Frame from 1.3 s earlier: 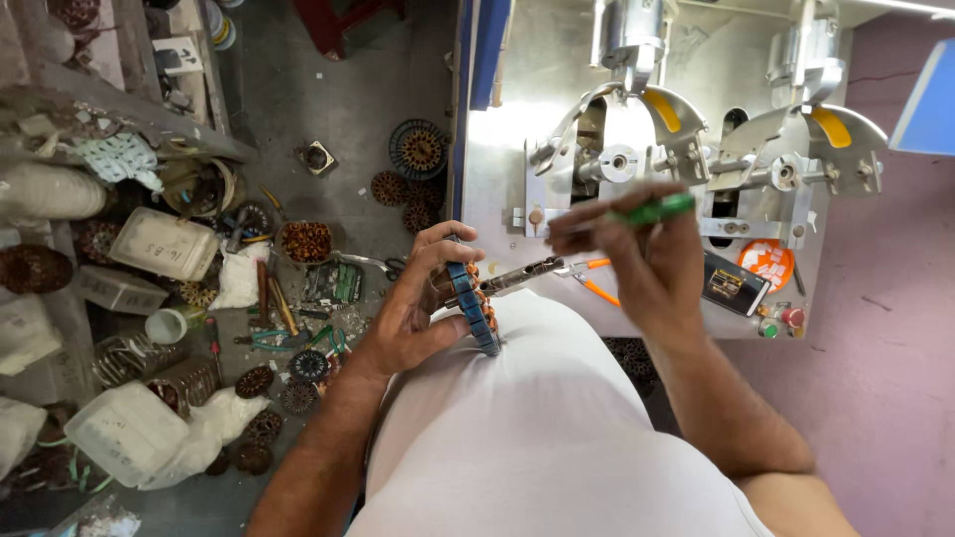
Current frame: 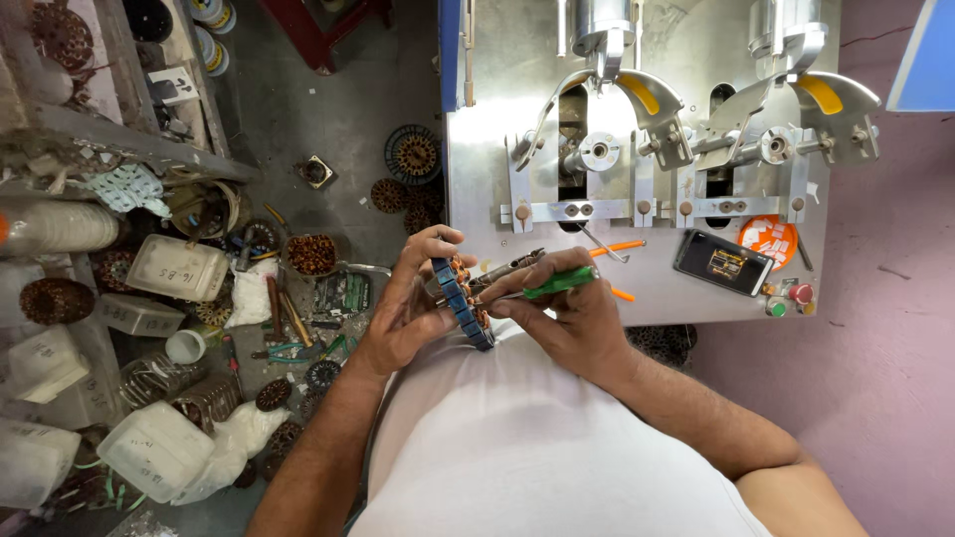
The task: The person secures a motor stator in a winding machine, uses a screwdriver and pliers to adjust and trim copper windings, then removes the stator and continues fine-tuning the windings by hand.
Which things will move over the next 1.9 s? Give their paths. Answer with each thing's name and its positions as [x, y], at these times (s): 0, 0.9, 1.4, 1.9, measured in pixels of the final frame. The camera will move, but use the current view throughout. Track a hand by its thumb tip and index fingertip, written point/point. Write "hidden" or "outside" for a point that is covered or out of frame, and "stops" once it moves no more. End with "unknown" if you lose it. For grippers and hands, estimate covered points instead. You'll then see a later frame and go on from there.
green-handled screwdriver: [543, 289] [535, 314] [542, 292] [532, 296]
right hand: [507, 305]/[534, 278] [499, 318]/[522, 304] [508, 309]/[535, 279] [495, 306]/[517, 282]

